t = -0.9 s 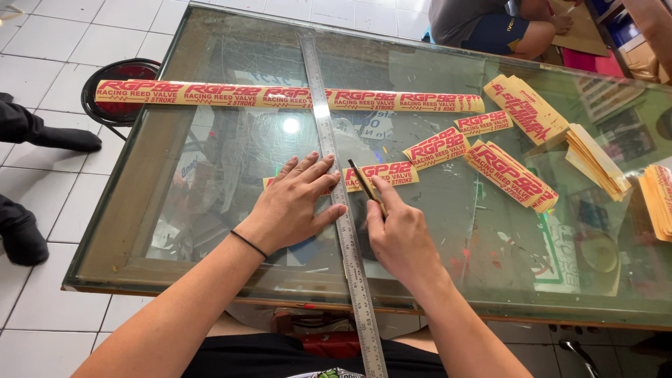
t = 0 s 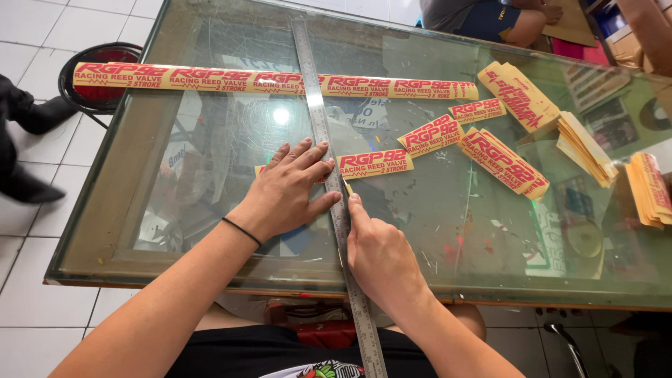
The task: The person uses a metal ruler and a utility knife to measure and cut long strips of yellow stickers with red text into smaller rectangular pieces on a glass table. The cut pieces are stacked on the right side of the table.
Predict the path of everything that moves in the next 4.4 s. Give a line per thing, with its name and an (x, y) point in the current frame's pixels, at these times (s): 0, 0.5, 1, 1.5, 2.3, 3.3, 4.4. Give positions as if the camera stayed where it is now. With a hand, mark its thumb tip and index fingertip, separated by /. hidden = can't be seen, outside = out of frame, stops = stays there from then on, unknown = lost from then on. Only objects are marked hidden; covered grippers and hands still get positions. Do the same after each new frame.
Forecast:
utility knife: (351, 193) (375, 175) (381, 151) (377, 159) (387, 145) (445, 104) (423, 98)
yellow sticker with red text: (291, 170) (291, 170) (296, 168) (296, 175) (346, 145) (357, 109) (371, 102)
yellow sticker with red text: (375, 164) (375, 164) (369, 166) (367, 172) (373, 147) (356, 112) (370, 106)
yellow sticker with red text: (430, 135) (430, 135) (430, 135) (430, 135) (430, 135) (417, 137) (374, 113)
left hand: (337, 196)/(332, 166) (325, 170)/(322, 135) (284, 177)/(276, 162) (282, 188)/(275, 170) (363, 158)/(357, 122) (337, 111)/(326, 74) (359, 120)/(344, 71)
right hand: (358, 227)/(350, 198) (382, 198)/(382, 181) (382, 177)/(382, 159) (380, 183)/(387, 169) (377, 167)/(384, 146) (420, 133)/(447, 135) (397, 114)/(406, 119)

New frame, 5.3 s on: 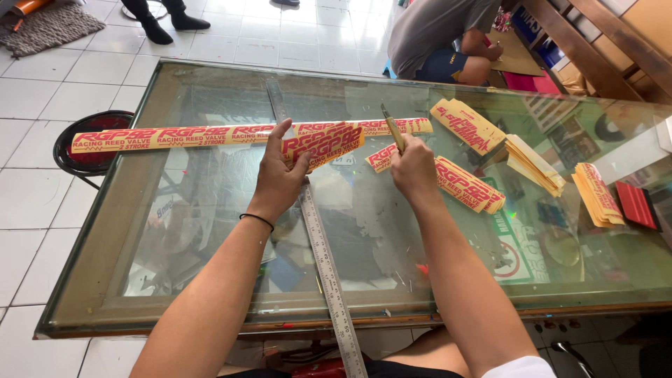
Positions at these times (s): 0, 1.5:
small yellow sticker with red text: (386, 156) (368, 155)
left hand: (311, 158)/(291, 122) (310, 160)/(307, 129)

